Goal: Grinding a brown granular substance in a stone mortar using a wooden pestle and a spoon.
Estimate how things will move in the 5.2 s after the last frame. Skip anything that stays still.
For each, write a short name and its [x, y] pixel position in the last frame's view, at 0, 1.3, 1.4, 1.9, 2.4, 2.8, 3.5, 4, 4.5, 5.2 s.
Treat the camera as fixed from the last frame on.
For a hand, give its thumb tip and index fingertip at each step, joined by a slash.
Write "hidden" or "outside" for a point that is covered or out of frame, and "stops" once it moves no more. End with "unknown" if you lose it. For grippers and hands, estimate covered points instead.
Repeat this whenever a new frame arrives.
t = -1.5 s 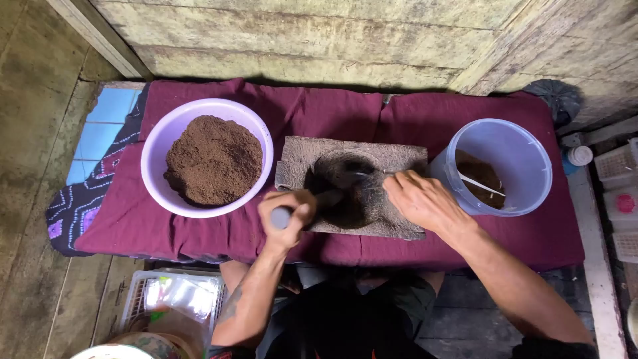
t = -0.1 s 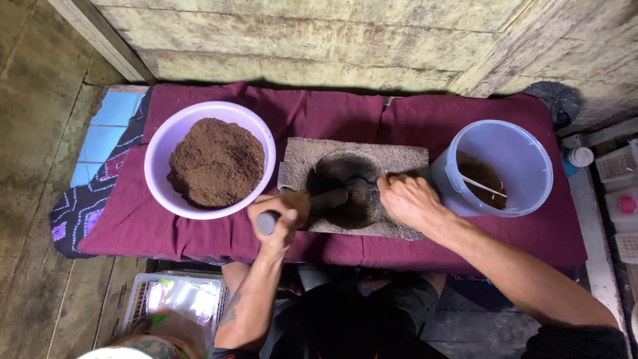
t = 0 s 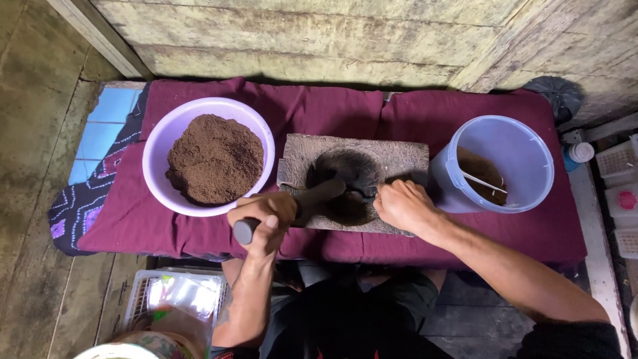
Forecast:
dark wooden pestle: [297, 206] [293, 209] [298, 206] [313, 197] [287, 214] [312, 203] [293, 210] [316, 207] [291, 215] [301, 209]
metal spoon: [371, 196] [364, 198] [366, 193] [376, 214] [370, 181] [371, 209] [375, 187] [362, 173] [362, 199] [352, 203]
left hand: [280, 219]/[278, 234] [271, 235]/[271, 247] [283, 221]/[281, 235] [312, 191]/[308, 212] [260, 232]/[262, 246] [311, 206]/[303, 225] [286, 219]/[284, 235] [313, 204]/[306, 226] [276, 237]/[275, 249] [295, 222]/[294, 239]
right hand: [377, 200]/[386, 201] [375, 199]/[385, 205] [384, 204]/[387, 208] [394, 230]/[395, 228] [388, 199]/[386, 194] [387, 220]/[388, 217] [390, 201]/[390, 199] [384, 186]/[377, 184] [378, 209]/[382, 210] [370, 218]/[367, 219]

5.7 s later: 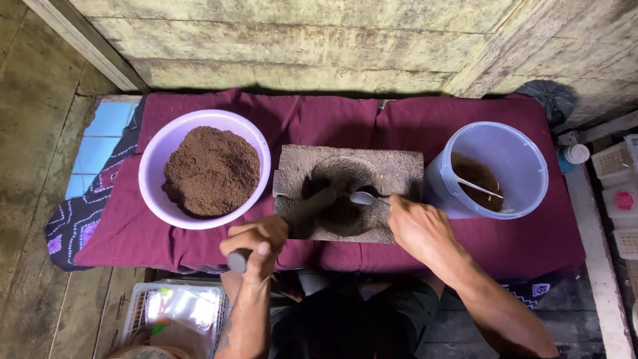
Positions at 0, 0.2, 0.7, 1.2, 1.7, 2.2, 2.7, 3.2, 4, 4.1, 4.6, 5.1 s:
dark wooden pestle: [291, 221] [316, 212] [303, 226] [307, 211] [307, 221] [293, 228] [317, 218] [294, 222] [305, 222] [298, 227] [321, 217] [300, 226]
metal spoon: [379, 199] [371, 184] [360, 181] [381, 194] [366, 224] [357, 189] [356, 176] [359, 206] [359, 212] [355, 205] [373, 183] [359, 176]
left hand: [272, 247]/[273, 258] [318, 223]/[309, 240] [286, 252]/[285, 262] [299, 221]/[294, 238] [302, 230]/[299, 247] [283, 253]/[280, 265] [320, 221]/[311, 238] [283, 243]/[281, 255] [299, 238]/[293, 255] [284, 246]/[281, 260] [328, 222]/[316, 237] [291, 247]/[286, 260]
right hand: [395, 215]/[397, 217] [393, 200]/[390, 199] [382, 183]/[375, 179] [398, 216]/[397, 213] [386, 237]/[382, 234] [373, 201]/[373, 201] [377, 185]/[371, 182] [377, 216]/[381, 222] [377, 222]/[374, 222] [373, 215]/[369, 214] [390, 199]/[394, 202] [378, 181]/[379, 185]

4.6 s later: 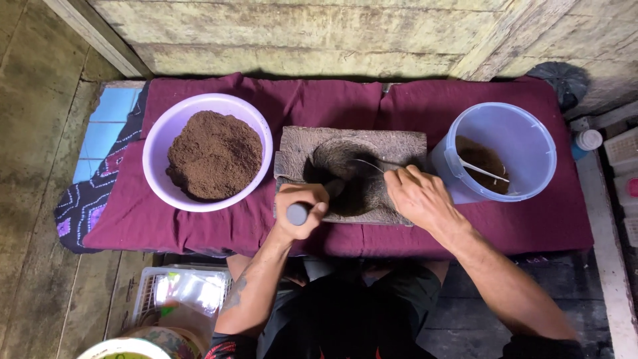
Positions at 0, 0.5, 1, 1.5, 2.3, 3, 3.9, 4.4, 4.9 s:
dark wooden pestle: [320, 197] [298, 205] [289, 203] [322, 191] [291, 210] [316, 195] [301, 197] [304, 197] [290, 202]
metal spoon: [375, 167] [361, 160] [350, 169] [382, 179] [362, 191] [373, 196] [374, 163] [352, 165] [360, 191]
left hand: [327, 203]/[315, 218] [288, 225]/[284, 239] [268, 219]/[266, 232] [332, 187]/[319, 205] [281, 235]/[277, 249] [320, 198]/[310, 215] [292, 208]/[284, 226] [298, 210]/[292, 227] [274, 227]/[270, 240]
right hand: [391, 183]/[396, 185] [380, 165]/[381, 169] [365, 174]/[363, 177] [402, 190]/[397, 186] [372, 197]/[377, 202] [401, 208]/[392, 205] [393, 181]/[396, 186] [370, 161]/[372, 162] [383, 190]/[378, 191]

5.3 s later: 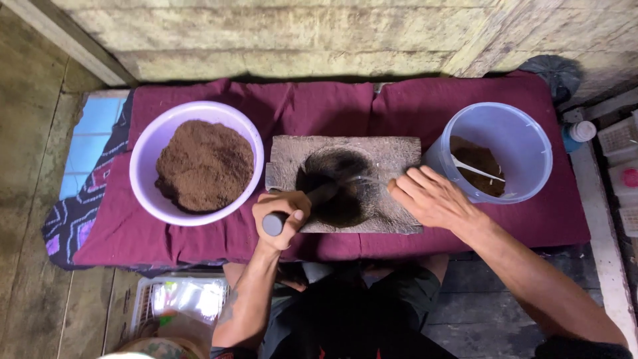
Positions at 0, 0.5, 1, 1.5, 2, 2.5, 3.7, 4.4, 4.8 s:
dark wooden pestle: [307, 202] [291, 221] [289, 228] [308, 209] [288, 226] [302, 221] [317, 225] [358, 203] [379, 209]
metal spoon: [375, 181] [363, 184] [358, 189] [376, 201] [352, 199] [346, 179] hidden hidden [313, 191]
left hand: [304, 209]/[297, 227] [281, 249]/[276, 262] [281, 259]/[275, 274] [312, 212]/[302, 230] [277, 251]/[272, 266] [306, 236]/[299, 253] [331, 244]/[331, 197] [310, 204]/[318, 183] [302, 189]/[287, 157]
right hand: [396, 195]/[396, 191] [378, 195]/[387, 200] [379, 203]/[384, 208] [393, 212]/[403, 218] [374, 208]/[374, 209] [367, 187]/[367, 189] [319, 236]/[336, 200] [347, 198]/[352, 192] [404, 202]/[408, 218]

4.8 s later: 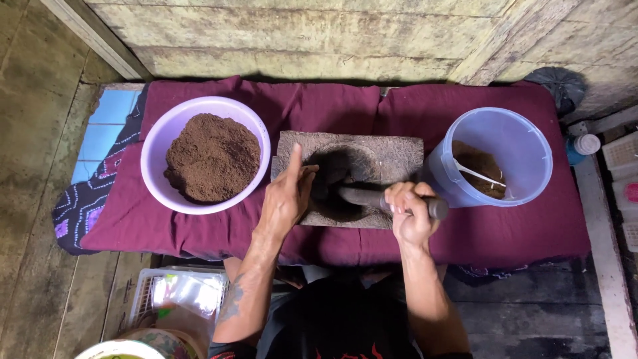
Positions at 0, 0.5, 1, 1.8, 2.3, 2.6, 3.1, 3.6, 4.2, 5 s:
dark wooden pestle: [384, 200] [417, 224] [385, 202] [392, 219] [391, 210] [418, 202] [377, 203] [403, 211] [381, 205] [392, 212]
metal spoon: [321, 179] [328, 179] [320, 166] [321, 187] hidden hidden hidden hidden [309, 190] hidden
left hand: [310, 177]/[298, 144] [324, 180]/[326, 176] [316, 179]/[323, 171] [313, 201]/[318, 189] [320, 169]/[324, 165] [321, 185]/[319, 188] [315, 189]/[309, 188] [310, 191]/[304, 196] [281, 198]/[293, 189] [301, 195]/[306, 189]
right hand: [409, 194]/[411, 210] [459, 254]/[447, 262] [398, 199]/[399, 218] [402, 229]/[398, 244] [407, 214]/[410, 232] [443, 203]/[446, 225] [370, 199]/[378, 222] [415, 215]/[422, 236] [383, 201]/[385, 222] [412, 214]/[411, 232]

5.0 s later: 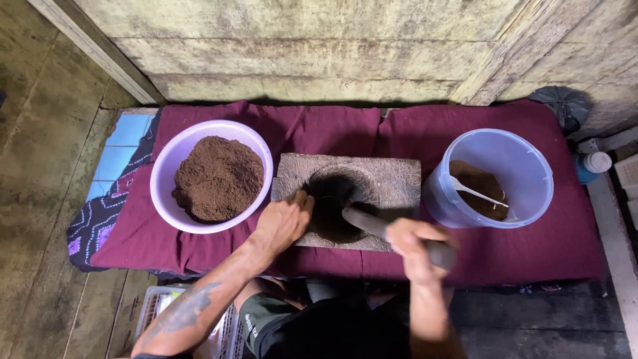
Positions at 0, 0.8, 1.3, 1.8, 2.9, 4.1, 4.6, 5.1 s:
dark wooden pestle: [389, 231] [405, 234] [376, 218] [395, 228] [402, 225] [412, 208] [377, 193] [409, 222]
metal spoon: hidden hidden [308, 198] hidden hidden [328, 202] [314, 213] [326, 194]
left hand: [302, 214]/[308, 208] [313, 213]/[307, 207] [294, 218]/[290, 224] [310, 208]/[304, 213] [315, 208]/[311, 215] [310, 210]/[308, 218] [294, 227]/[289, 236] [313, 205]/[310, 209]
right hand: [408, 234]/[408, 251] [429, 243]/[432, 263] [382, 213]/[387, 235] [408, 230]/[410, 250] [424, 230]/[426, 243] [441, 203]/[441, 222] [381, 171]/[384, 193] [434, 223]/[441, 243]

